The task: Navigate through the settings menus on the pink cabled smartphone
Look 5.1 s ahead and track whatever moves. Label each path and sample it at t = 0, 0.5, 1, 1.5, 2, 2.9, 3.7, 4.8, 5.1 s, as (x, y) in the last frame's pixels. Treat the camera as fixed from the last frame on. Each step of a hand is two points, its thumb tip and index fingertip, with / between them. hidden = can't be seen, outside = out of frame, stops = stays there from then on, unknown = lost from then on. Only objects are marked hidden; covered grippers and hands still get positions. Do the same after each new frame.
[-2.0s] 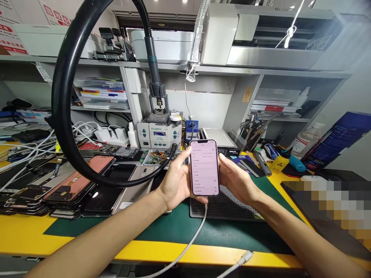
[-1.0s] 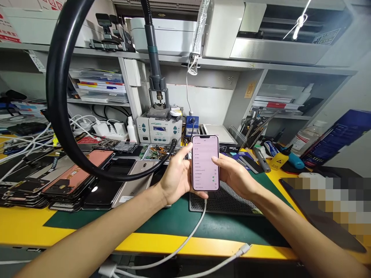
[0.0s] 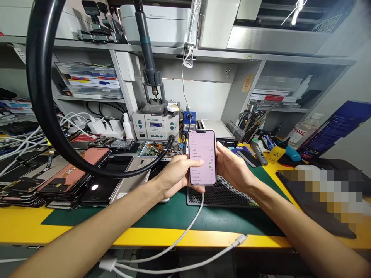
left hand: (205, 162)/(209, 159) (194, 143)/(212, 153) (186, 138)/(213, 157) (187, 139)/(214, 157) (188, 140)/(213, 157) (187, 138)/(212, 160) (187, 137)/(210, 160) (187, 137)/(210, 158) (184, 136)/(212, 159)
right hand: (215, 141)/(195, 145) (206, 153)/(197, 152) (210, 163)/(198, 152) (205, 160)/(198, 154) (204, 158)/(197, 153) (202, 170)/(196, 154) (201, 172)/(194, 154) (205, 170)/(195, 155) (208, 167)/(197, 152)

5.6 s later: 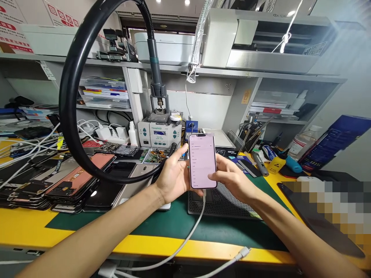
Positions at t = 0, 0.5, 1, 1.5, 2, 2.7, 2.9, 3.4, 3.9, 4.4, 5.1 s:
white charging cable: (187, 240) (187, 238) (187, 238) (187, 240) (185, 240) (189, 237) (192, 231) (200, 225) (198, 228) (197, 227) (194, 230)
left hand: (188, 147)/(213, 160) (189, 147)/(215, 160) (189, 148)/(216, 160) (187, 147)/(215, 159) (186, 145)/(210, 162) (187, 145)/(209, 163) (186, 146)/(208, 160) (193, 156)/(210, 159) (197, 154)/(215, 163) (192, 153)/(216, 165) (194, 153)/(215, 163)
right hand: (209, 177)/(201, 159) (208, 162)/(202, 159) (207, 164)/(201, 160) (211, 158)/(200, 157) (206, 171)/(198, 161) (204, 173)/(196, 161) (207, 174)/(198, 159) (211, 170)/(204, 161) (212, 175)/(199, 155) (206, 180)/(198, 159) (205, 163)/(198, 155)

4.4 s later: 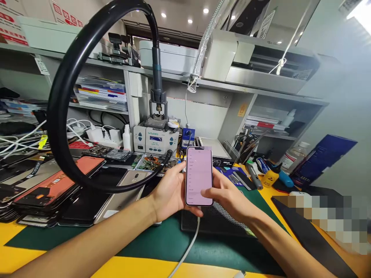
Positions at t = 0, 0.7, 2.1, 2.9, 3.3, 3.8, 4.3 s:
right hand: (202, 193)/(195, 169) (202, 175)/(194, 164) (205, 170)/(194, 166) (207, 167)/(193, 166) (202, 191)/(194, 170) (206, 171)/(194, 166) (207, 170)/(194, 166)

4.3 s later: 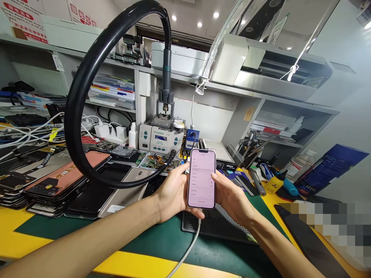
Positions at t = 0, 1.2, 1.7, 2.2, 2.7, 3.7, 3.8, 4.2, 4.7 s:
white charging cable: (189, 250) (189, 248) (190, 249) (191, 246) (191, 246) (195, 243) stops
left hand: (192, 162)/(214, 177) (188, 155)/(213, 180) (189, 157)/(215, 180) (190, 158)/(216, 178) (188, 157)/(213, 181) (195, 159)/(219, 189) stops
right hand: (212, 172)/(198, 168) (208, 180)/(198, 169) (206, 192)/(198, 171) (208, 174)/(198, 167) (216, 168)/(196, 168) (215, 162)/(196, 169) stops

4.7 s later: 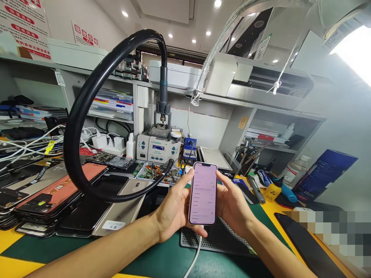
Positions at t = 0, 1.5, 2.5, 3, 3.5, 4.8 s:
white charging cable: (195, 257) (192, 263) (187, 274) (187, 271) (186, 271) (187, 274)
left hand: (192, 169)/(217, 197) (185, 166)/(212, 188) (186, 168)/(212, 188) (187, 168)/(214, 190) (187, 167)/(212, 187) (188, 168)/(215, 189)
right hand: (215, 171)/(193, 182) (202, 188)/(202, 174) (205, 182)/(209, 170) (203, 194)/(197, 181) (199, 197)/(197, 180) (213, 189)/(209, 173)

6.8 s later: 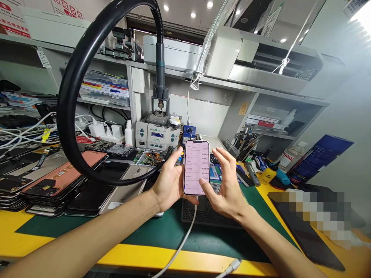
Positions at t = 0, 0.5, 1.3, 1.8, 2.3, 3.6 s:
left hand: (183, 149)/(209, 165) (184, 150)/(208, 164) (185, 151)/(209, 166) (186, 152)/(210, 167) (186, 152)/(211, 168) (187, 154)/(213, 172)
right hand: (203, 179)/(212, 151) (205, 180)/(198, 168) (213, 173)/(207, 161) (209, 179)/(200, 175) (220, 171)/(212, 158) (219, 168)/(217, 150)

